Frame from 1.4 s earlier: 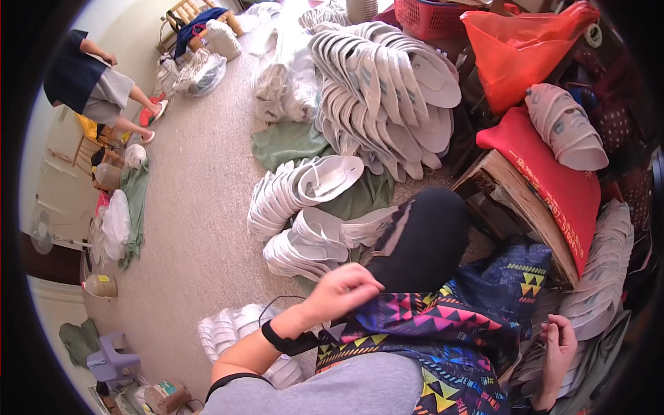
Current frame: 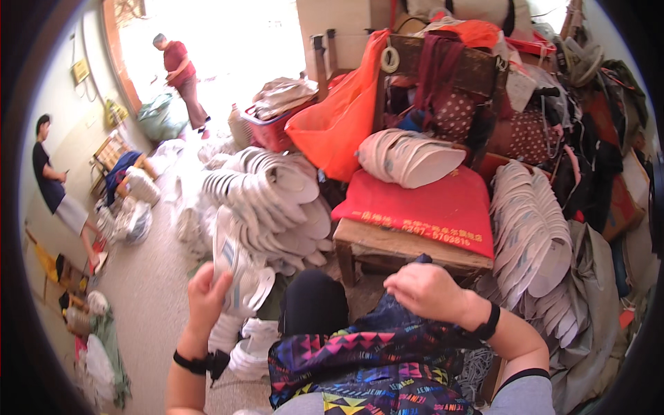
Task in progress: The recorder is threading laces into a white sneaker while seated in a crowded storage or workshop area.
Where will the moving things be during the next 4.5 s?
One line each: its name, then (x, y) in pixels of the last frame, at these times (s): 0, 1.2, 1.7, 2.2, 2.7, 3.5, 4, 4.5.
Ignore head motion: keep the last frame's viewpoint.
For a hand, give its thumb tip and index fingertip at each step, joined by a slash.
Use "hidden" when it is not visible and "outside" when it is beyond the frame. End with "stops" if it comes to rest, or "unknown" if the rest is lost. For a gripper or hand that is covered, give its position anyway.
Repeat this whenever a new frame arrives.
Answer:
white sneaker with blue stripes: (239, 265) (427, 309) (436, 316) (430, 307) stops
gray-blue shoelace: hidden hidden hidden hidden hidden (512, 321) (512, 315) (605, 323)
left hand: (230, 277)/(229, 277) (407, 297)/(398, 263) (434, 307)/(424, 267) (404, 302)/(402, 283) (383, 313)/(385, 306) (418, 290)/(418, 278) (439, 303)/(438, 308) (426, 312)/(431, 314)
right hand: (394, 293)/(395, 287) (459, 310)/(447, 303) (451, 291)/(456, 272) (490, 312)/(487, 307) (466, 384)/(467, 384) (520, 303)/(511, 302) (532, 311)/(530, 311) unknown

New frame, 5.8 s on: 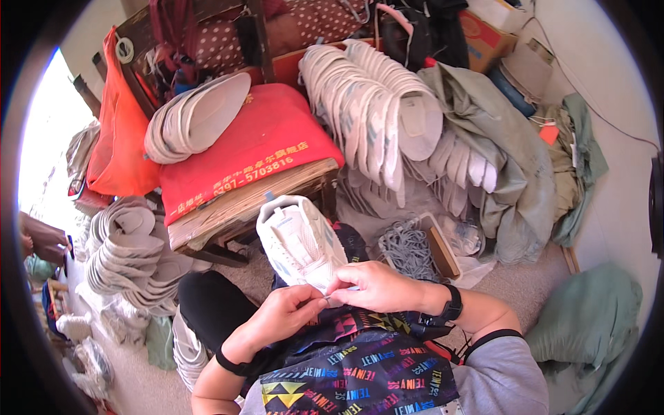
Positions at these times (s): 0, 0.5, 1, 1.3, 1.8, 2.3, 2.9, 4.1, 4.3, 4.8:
gray-blue shoelace: (328, 298) (305, 263) (301, 263) (291, 266) (289, 263) (292, 262) (313, 258) (310, 254) (307, 254) (251, 260)
left hand: (322, 302)/(324, 305) (296, 279)/(299, 270) (300, 280)/(301, 264) (296, 281)/(294, 261) (300, 280)/(298, 261) (300, 273)/(296, 254) (298, 269)/(297, 262) (250, 298)/(252, 298) (246, 296)/(247, 297) (119, 258)/(116, 254)
right hand: (335, 296)/(331, 287) (323, 258)/(327, 253) (312, 265)/(317, 258) (319, 253)/(323, 247) (323, 256)/(325, 250) (315, 258)/(316, 253) (326, 255)/(323, 248) (427, 371)/(429, 367) (426, 378)/(423, 379) (418, 311)/(419, 311)

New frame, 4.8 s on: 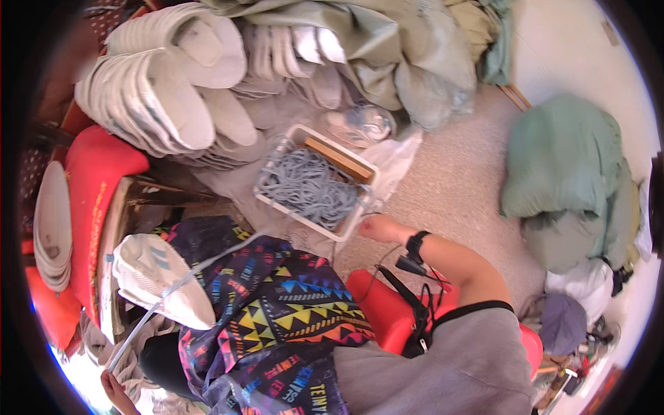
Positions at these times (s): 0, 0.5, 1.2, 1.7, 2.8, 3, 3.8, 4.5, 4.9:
white sneaker with blue stripes: (162, 280) (162, 280) (162, 280) (175, 269) (197, 232) (196, 206) hidden (197, 234) (187, 247)
gray-blue shoelace: (187, 278) (191, 285) (135, 342) (208, 279) (234, 255) stops
white basket of laces: (316, 183) (316, 183) (316, 183) (316, 183) (316, 183) (316, 183) (316, 183) (322, 184) (317, 163)
left hand: (109, 370)/(107, 368) outside/(138, 413) (141, 343)/(139, 335) (156, 289)/(151, 277) (176, 245)/(155, 216) (169, 234)/(153, 207) (228, 154)/(229, 143) (168, 242)/(165, 215) (160, 257)/(155, 232)
right hand: (360, 233)/(363, 230) (241, 252)/(219, 231) (198, 231)/(205, 234) (303, 214)/(312, 215) (446, 174)/(442, 177) (488, 155)/(483, 159) (547, 192)/(542, 194) (351, 206)/(352, 210) (360, 183)/(359, 185)

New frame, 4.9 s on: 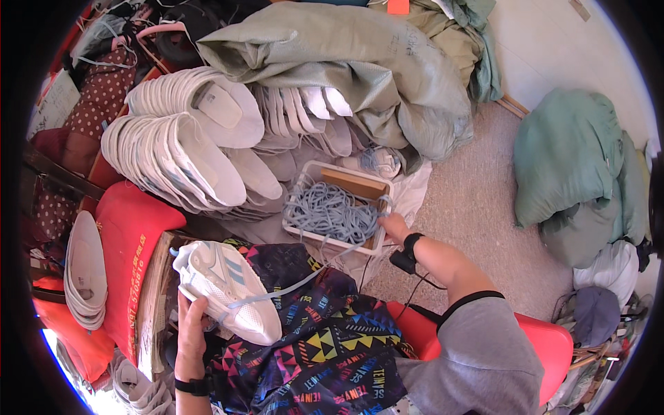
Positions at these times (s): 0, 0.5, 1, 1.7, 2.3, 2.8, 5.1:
white sneaker with blue stripes: (227, 292) (228, 293) (220, 320) (242, 310) (277, 308) hidden (351, 258)
gray-blue shoelace: (268, 297) (268, 297) (268, 297) (310, 291) (366, 313) (400, 300) (400, 300)
white basket of laces: (337, 207) (341, 200) (355, 193) stops
left hand: (202, 302)/(194, 280) (202, 304)/(193, 280) (192, 339)/(176, 308) (198, 326)/(202, 291) (237, 310)/(247, 282) unknown
right hand: (379, 221)/(378, 222) (382, 199)/(390, 204) (333, 261)/(336, 262) (379, 207)/(414, 182) (495, 236)/(485, 225) (514, 214)/(507, 213) unknown

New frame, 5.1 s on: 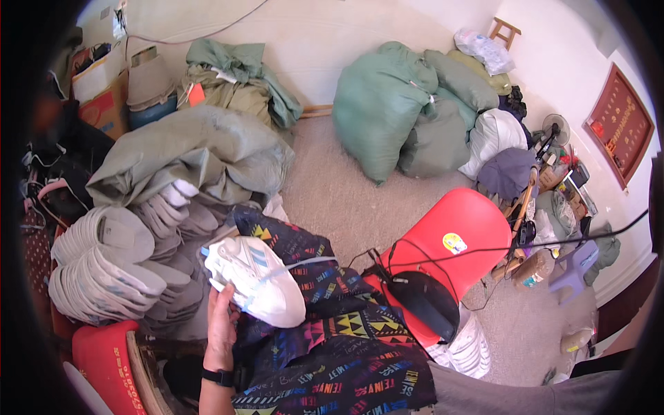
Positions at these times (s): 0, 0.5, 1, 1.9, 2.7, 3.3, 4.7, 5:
white sneaker with blue stripes: (254, 280) (258, 274) hidden hidden (236, 265) (220, 317) (235, 393) (234, 404)
large green sack with white tie: (381, 112) (381, 112) (381, 112) (377, 113) (363, 108) (307, 125) (302, 151) (299, 167)
left hand: (227, 287)/(229, 280) (235, 277)/(237, 273) (238, 211)/(241, 215) (242, 231)/(244, 236) (226, 278)/(230, 284) (217, 346)/(225, 344) outside/(227, 413) outside

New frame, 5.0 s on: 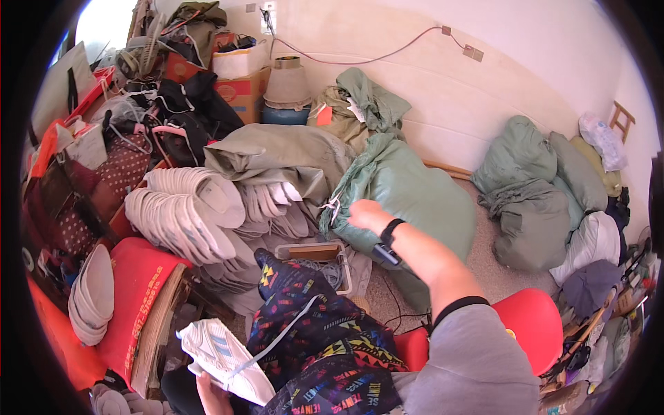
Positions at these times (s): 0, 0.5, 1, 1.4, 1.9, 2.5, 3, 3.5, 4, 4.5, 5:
white sneaker with blue stripes: (225, 360) (222, 353) (197, 377) (192, 388) outside outside (186, 389) (180, 364) (191, 352) (217, 345) (212, 343)
gray-blue shoelace: (272, 345) (272, 345) (272, 345) (272, 345) (272, 345) outside (200, 370) (152, 342) (152, 342) (152, 342) (168, 356)
left hand: (218, 384)/(206, 369) (196, 365)/(210, 347) (182, 385)/(195, 365) (173, 398)/(188, 369) outside/(183, 410) outside (158, 403)/(162, 385) (157, 381)/(163, 369) (174, 360)/(161, 358) (197, 348)/(179, 341) outside
right hand: (354, 219)/(357, 218) (327, 244)/(328, 243) (318, 237)/(313, 248) (276, 258)/(272, 271) (213, 337)/(186, 308) (228, 381)/(228, 380) (252, 285)/(259, 287) (200, 323)/(189, 318) (193, 317)/(196, 319) (190, 331)/(179, 311) (235, 327)/(234, 322)

